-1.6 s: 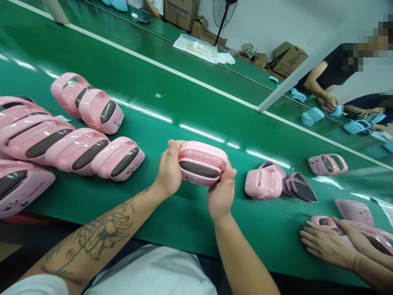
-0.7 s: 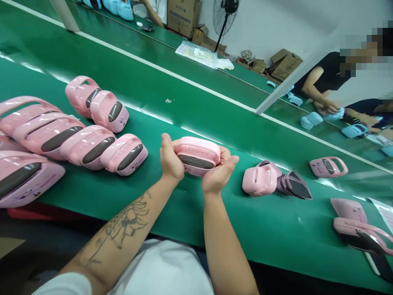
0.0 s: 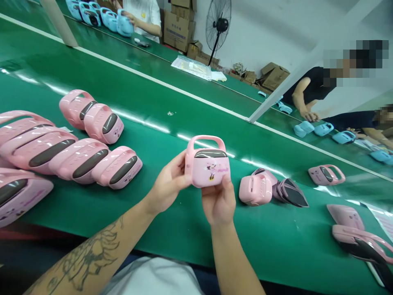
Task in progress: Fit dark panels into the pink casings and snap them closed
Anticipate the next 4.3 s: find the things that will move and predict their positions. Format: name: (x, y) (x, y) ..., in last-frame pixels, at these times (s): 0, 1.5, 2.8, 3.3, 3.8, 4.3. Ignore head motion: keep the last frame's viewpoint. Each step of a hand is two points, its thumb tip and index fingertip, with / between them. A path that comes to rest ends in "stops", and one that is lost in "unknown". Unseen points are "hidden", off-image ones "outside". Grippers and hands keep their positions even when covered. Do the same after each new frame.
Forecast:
pink casing with handle: (208, 164) (244, 130) (253, 145) stops
pink casing with handle: (118, 167) (118, 167) (118, 167) (118, 167) (127, 171) (188, 177)
dark curved panels with pink rims: hidden (197, 167) (201, 175) (193, 174) stops
left hand: (195, 171)/(202, 150) (200, 174)/(202, 159) (196, 184)/(204, 161) (155, 167)/(155, 146) (111, 171)/(112, 160) (182, 156)/(189, 147)
right hand: (226, 172)/(213, 158) (233, 134)/(233, 130) (210, 169)/(211, 168) (222, 170)/(223, 166) (197, 181)/(196, 173) (190, 198)/(199, 163)

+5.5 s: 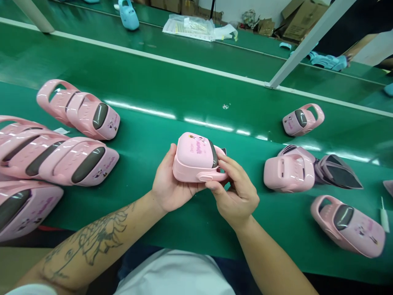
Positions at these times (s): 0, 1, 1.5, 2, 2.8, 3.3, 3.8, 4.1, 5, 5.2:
pink casing with handle: (196, 159) (207, 174) (214, 157) (211, 158) (194, 161) (137, 166) (134, 161) stops
pink casing with handle: (25, 209) (25, 209) (25, 209) (25, 209) (25, 209) (25, 209) (8, 215) outside (193, 156) (192, 157)
pink printed front cover: (36, 217) (36, 217) (36, 217) (36, 217) (36, 217) (36, 217) (31, 219) (28, 245) (206, 164) (206, 165)
left hand: (179, 141)/(209, 146) (175, 175)/(200, 138) (197, 163)/(194, 135) (212, 181)/(199, 145) (183, 190)/(176, 145) (128, 188)/(110, 168) outside outside (201, 186)/(193, 129) (202, 191)/(191, 134)
right hand: (206, 181)/(217, 161) (228, 160)/(215, 157) (254, 158)/(249, 153) (266, 165)/(263, 138) (197, 151)/(196, 137) (137, 147)/(129, 141) (143, 152)/(128, 136) (99, 256)/(18, 247) (191, 183)/(212, 144) (190, 184)/(208, 152)

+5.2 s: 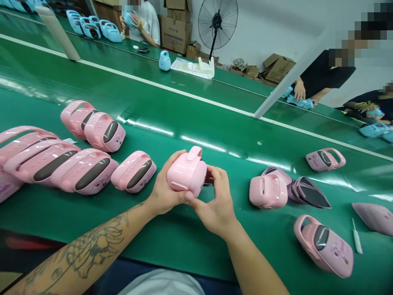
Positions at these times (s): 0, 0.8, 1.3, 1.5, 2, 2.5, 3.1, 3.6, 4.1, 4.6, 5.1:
pink casing with handle: (187, 172) (179, 194) (171, 195) (181, 191) (186, 185) (185, 186) (185, 187) stops
pink printed front cover: (198, 179) (188, 200) (186, 197) (193, 197) (195, 192) (195, 192) (196, 193) (195, 192) (195, 191) (195, 193) (193, 196)
left hand: (193, 198)/(188, 153) (191, 191)/(195, 172) (179, 188)/(186, 172) (191, 193)/(198, 173) (195, 193)/(203, 170) (194, 194)/(202, 169) (194, 191)/(199, 171) (194, 191)/(197, 173) (195, 191)/(198, 172) (195, 192)/(197, 172) (194, 193)/(191, 167)
right hand: (184, 194)/(200, 168) (179, 212)/(193, 172) (166, 229)/(190, 171) (173, 228)/(201, 167) (184, 210)/(200, 166) (186, 211)/(198, 167) (186, 211)/(197, 168) (182, 214)/(196, 168) (181, 217)/(196, 167) (180, 219)/(196, 169) (177, 223)/(193, 172)

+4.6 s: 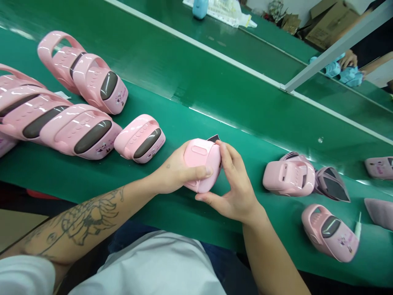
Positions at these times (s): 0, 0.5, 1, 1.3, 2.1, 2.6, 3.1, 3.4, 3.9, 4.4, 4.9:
pink casing with handle: (201, 165) (199, 165) (198, 166) (197, 167) (198, 165) (196, 164) (196, 165) (196, 166) (194, 166) (194, 165) (206, 174)
pink printed front cover: (211, 171) (208, 173) (207, 175) (206, 175) (207, 171) (205, 170) (204, 170) (205, 174) (201, 177) (201, 179) (215, 192)
left hand: (217, 171)/(215, 147) (214, 172)/(207, 141) (213, 173)/(206, 141) (213, 173)/(205, 141) (216, 158)/(216, 150) (216, 153)/(217, 150) (215, 154)/(216, 151) (210, 165)/(212, 143) (209, 175)/(205, 139) (206, 176)/(202, 137) (199, 229)/(204, 137)
right hand: (193, 197)/(220, 143) (189, 200)/(218, 147) (190, 196)/(218, 150) (191, 194)/(218, 149) (193, 202)/(213, 143) (193, 196)/(210, 145) (193, 196)/(209, 146) (189, 200)/(212, 148) (190, 193)/(206, 160) (191, 193)/(206, 161) (239, 189)/(210, 152)

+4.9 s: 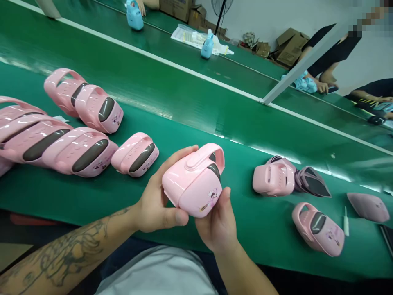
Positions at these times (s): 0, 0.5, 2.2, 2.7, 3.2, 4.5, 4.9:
pink casing with handle: (195, 181) (199, 197) (181, 197) (186, 209) (188, 208) (187, 204) (183, 210)
pink printed front cover: (203, 196) (195, 216) (182, 215) (191, 225) hidden hidden hidden
left hand: (188, 226)/(191, 150) (194, 213)/(196, 174) unknown
right hand: (224, 192)/(199, 162) (211, 216)/(208, 182) (193, 215)/(200, 181) (186, 232)/(193, 188) (186, 228)/(192, 191) (205, 184)/(188, 187) (193, 187)/(181, 197)

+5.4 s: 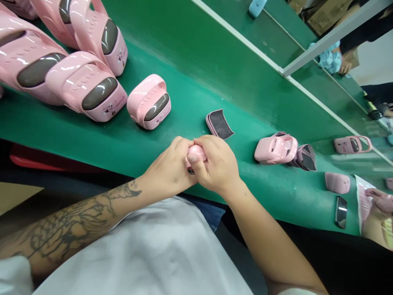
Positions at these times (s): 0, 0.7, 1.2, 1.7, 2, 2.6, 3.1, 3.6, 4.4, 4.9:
pink casing with handle: (195, 157) (195, 157) (193, 156) (193, 154) (193, 153) (195, 152) (205, 150) (205, 151) (196, 154) (201, 157)
pink printed front cover: hidden (199, 168) (198, 167) (198, 164) (200, 163) (204, 160) (217, 154) (217, 155) (213, 163) (221, 163)
left hand: (199, 172)/(195, 156) (195, 173)/(192, 148) (196, 172)/(191, 144) (198, 170)/(191, 141) (197, 169)/(191, 140) (195, 161)/(188, 133) (210, 147)/(204, 128) (209, 149)/(206, 130) (207, 146)/(205, 137) (198, 143)/(207, 144)
right hand: (188, 153)/(188, 150) (220, 160)/(213, 141) (199, 171)/(210, 142) (200, 168)/(210, 139) (200, 167)/(209, 138) (214, 155)/(216, 136) (211, 165)/(223, 141) (208, 168)/(232, 137) (195, 179)/(223, 139) (203, 171)/(230, 146)

